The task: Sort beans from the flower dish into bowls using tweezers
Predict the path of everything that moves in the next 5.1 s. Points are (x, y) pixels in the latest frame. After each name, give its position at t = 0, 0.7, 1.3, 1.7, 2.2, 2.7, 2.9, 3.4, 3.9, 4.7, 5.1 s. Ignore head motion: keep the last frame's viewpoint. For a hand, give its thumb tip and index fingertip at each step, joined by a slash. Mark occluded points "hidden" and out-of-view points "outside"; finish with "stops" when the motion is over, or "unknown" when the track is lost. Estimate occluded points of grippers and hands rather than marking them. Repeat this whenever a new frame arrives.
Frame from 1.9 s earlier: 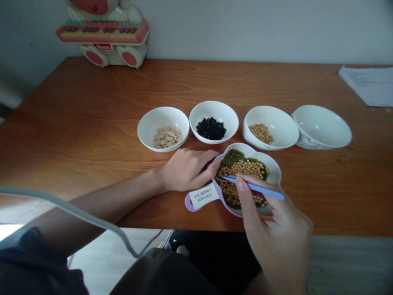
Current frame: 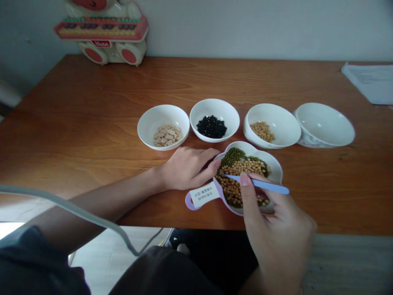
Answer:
blue-purple tweezers: (257, 184) (251, 185) (249, 190) (250, 193) (252, 191) (252, 189) (252, 189) (252, 189) (362, 173) (273, 188) (254, 186)
right hand: (242, 181)/(246, 174) (238, 184)/(238, 177) (236, 187)/(237, 178) (236, 189)/(235, 179) (240, 188)/(240, 179) (239, 186)/(242, 179) (237, 184)/(241, 177) (239, 186)/(241, 178) (322, 159)/(327, 148) (256, 185)/(256, 175) (242, 184)/(241, 174)

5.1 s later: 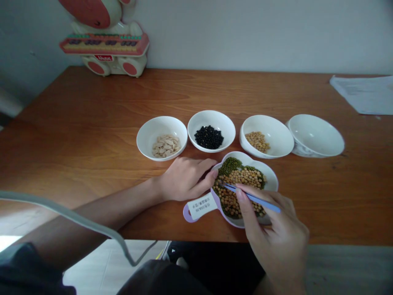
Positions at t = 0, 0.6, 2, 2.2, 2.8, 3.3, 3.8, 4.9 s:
blue-purple tweezers: (251, 197) (250, 199) (329, 178) (286, 198) (250, 196) (278, 197) (252, 197) (344, 183)
right hand: (239, 195)/(238, 185) (237, 196)/(236, 187) (306, 167)/(307, 161) (268, 191)/(269, 182) (239, 192)/(236, 183) (261, 192)/(262, 181) (241, 196)/(238, 186) (313, 169)/(318, 161)

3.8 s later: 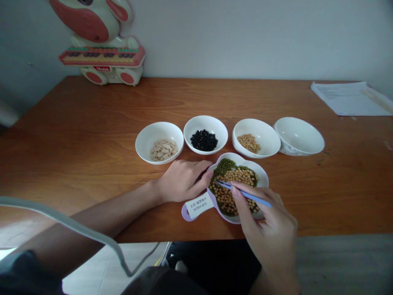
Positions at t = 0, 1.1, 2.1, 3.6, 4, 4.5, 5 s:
blue-purple tweezers: (244, 194) (319, 177) (242, 192) (263, 190) (255, 190) stops
right hand: (235, 194)/(232, 184) (294, 166)/(298, 158) (232, 190)/(231, 182) (250, 187)/(251, 179) (247, 189)/(245, 178) stops

